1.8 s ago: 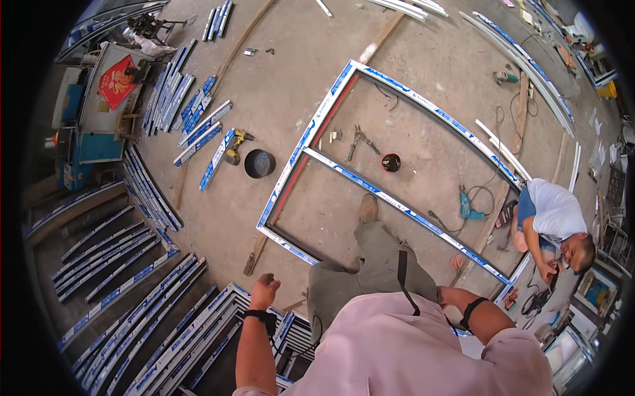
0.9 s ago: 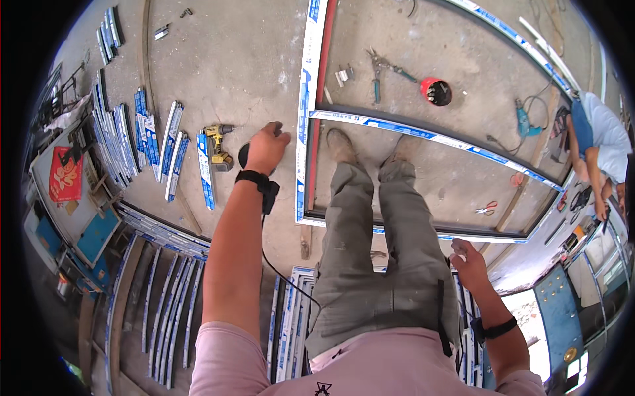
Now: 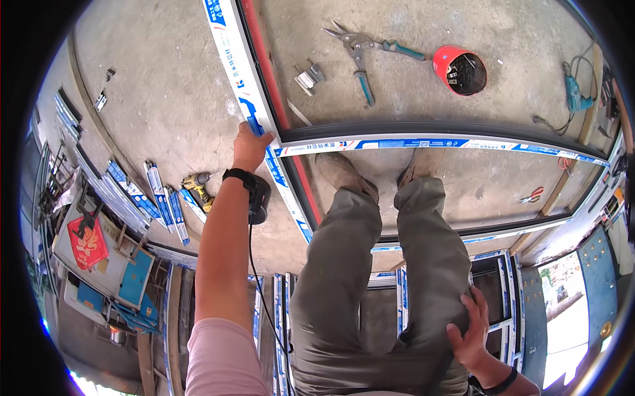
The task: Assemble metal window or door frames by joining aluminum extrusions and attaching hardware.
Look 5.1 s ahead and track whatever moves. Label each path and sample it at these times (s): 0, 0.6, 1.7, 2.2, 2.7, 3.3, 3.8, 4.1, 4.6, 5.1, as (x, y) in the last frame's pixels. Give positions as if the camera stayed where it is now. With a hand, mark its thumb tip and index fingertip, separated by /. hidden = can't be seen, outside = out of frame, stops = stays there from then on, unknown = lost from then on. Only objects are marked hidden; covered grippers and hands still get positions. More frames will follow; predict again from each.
short white trim strip: (241, 59) (238, 49) (235, 29) (239, 31) (240, 30) (236, 31) (234, 34) (238, 36) (247, 41) (243, 41)
left hand: (272, 133)/(252, 127) (278, 137)/(249, 122) (278, 125)/(277, 127) (279, 125)/(278, 126) (279, 125)/(280, 124) (279, 136)/(277, 133) (284, 138)/(282, 138) (283, 141)/(278, 141) (285, 142)/(286, 138) (285, 134)/(282, 133)

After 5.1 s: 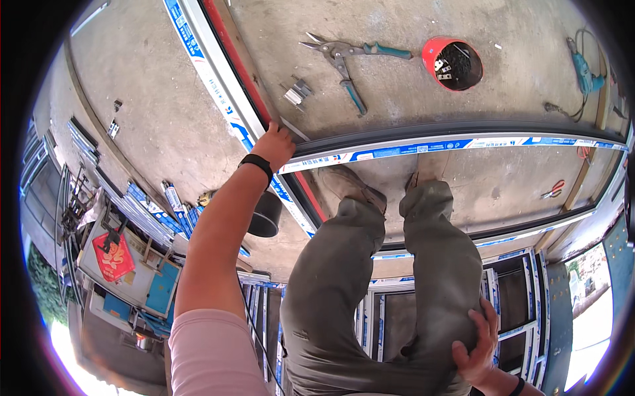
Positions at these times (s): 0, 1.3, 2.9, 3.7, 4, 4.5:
short white trim strip: (226, 67) (259, 63) (217, 108) stops
left hand: (284, 150)/(283, 149) (294, 131)/(292, 133) (279, 286)/(276, 272) (201, 388)/(201, 359) (158, 336)/(164, 304) unknown
right hand: (459, 347)/(473, 314) (468, 329)/(485, 297) (442, 307)/(460, 281) (501, 313)/(499, 293) (509, 318)/(502, 301) unknown

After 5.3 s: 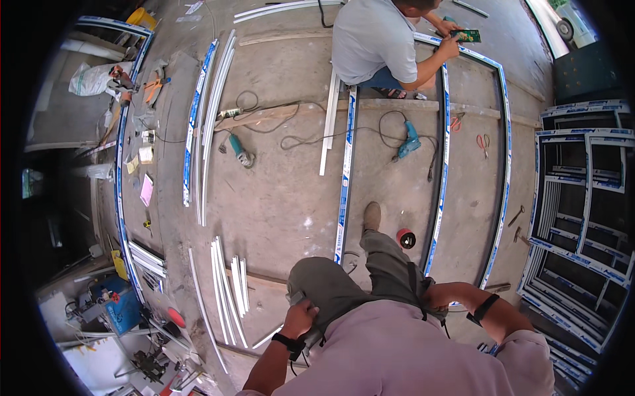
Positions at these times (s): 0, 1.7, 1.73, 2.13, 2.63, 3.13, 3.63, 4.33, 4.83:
long white grooved trim strip: (333, 104) (333, 104) (333, 104) (326, 99) (328, 105) (327, 104) (330, 106) (322, 104) (318, 113)
left hand: (317, 310)/(311, 310) (308, 151)/(312, 148) (312, 150)/(317, 147) (317, 147)/(320, 145) (316, 165)/(317, 164) (315, 158)/(318, 156) (318, 154)/(324, 153) (306, 164)/(309, 163) (296, 188)/(298, 188)
right hand: (427, 307)/(430, 309) (382, 265)/(392, 260) (380, 264)/(391, 260) (362, 280)/(372, 281) (373, 281)/(383, 283) (375, 274)/(386, 277) (375, 275)/(386, 277) (379, 271)/(391, 274) (379, 264)/(391, 266)

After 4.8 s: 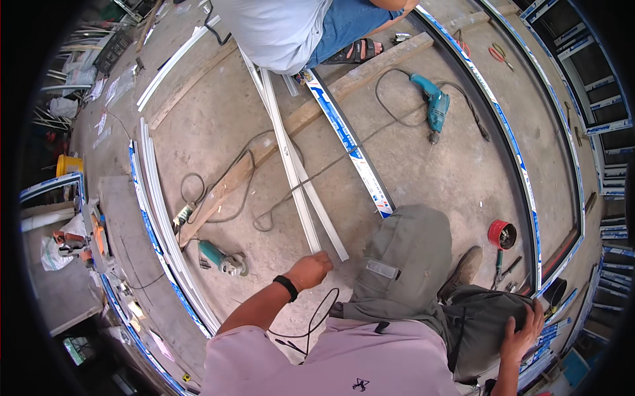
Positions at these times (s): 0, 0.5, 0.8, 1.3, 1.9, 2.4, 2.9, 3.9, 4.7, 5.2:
long white grooved trim strip: (282, 144) (276, 159) (274, 184) (280, 163) (289, 156) (287, 160) (294, 177) (299, 253) (504, 263) (518, 287)
left hand: (324, 271)/(327, 269) (329, 311)/(330, 309) (337, 330)/(338, 323) (327, 265)/(324, 258) (322, 214)/(306, 209) (324, 241)/(314, 234) (321, 220)/(309, 218) (280, 334)/(282, 327) (343, 270)/(356, 256) (464, 246)/(486, 227)
right hand: (514, 316)/(529, 304) (362, 310)/(356, 282) (328, 308)/(336, 273) (344, 270)/(347, 256) (411, 284)/(409, 271) (402, 287)/(404, 270) (402, 286)/(404, 269) (391, 291)/(392, 266) (465, 298)/(478, 278) (530, 320)/(540, 316)

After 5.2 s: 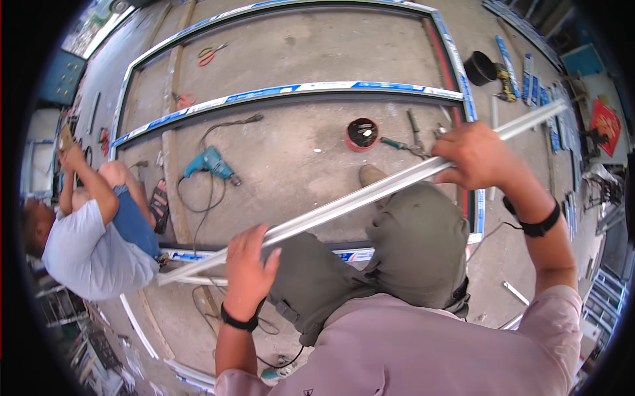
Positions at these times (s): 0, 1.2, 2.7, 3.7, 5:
long white grooved trim strip: (367, 195) (362, 125) (362, 106) (365, 107) (370, 105)
left hand: (276, 252)/(264, 225) (285, 120)/(291, 122) (273, 106)/(278, 108) (276, 105)/(281, 107) (286, 104)/(289, 106)
right hand: (440, 180)/(447, 157) (397, 133)/(397, 124) (417, 108)/(421, 94) (448, 108)/(440, 109) (449, 106)/(446, 107)

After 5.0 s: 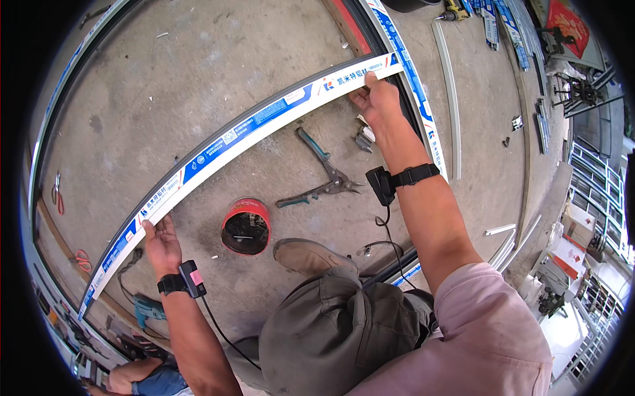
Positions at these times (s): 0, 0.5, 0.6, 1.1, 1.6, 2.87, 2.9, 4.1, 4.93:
long white grooved trim strip: (233, 153) (183, 189) (172, 201) (160, 208) (156, 215) (143, 234) (143, 234) (131, 244) (128, 252)
left hand: (144, 221)/(150, 212) (150, 212)/(158, 203) (150, 215)/(157, 206) (136, 229)/(149, 218) (119, 252)/(124, 242) (106, 278)/(109, 270) (106, 279)/(109, 271) (103, 280)/(105, 273) (100, 288)/(101, 280)
right hand: (367, 73)/(361, 72) (255, 158)/(224, 121) (219, 186)/(177, 164) (202, 185)/(171, 169) (202, 183)/(171, 168) (214, 176)/(179, 162) (214, 176)/(179, 162) (171, 216)/(142, 199) (155, 229)/(132, 216)

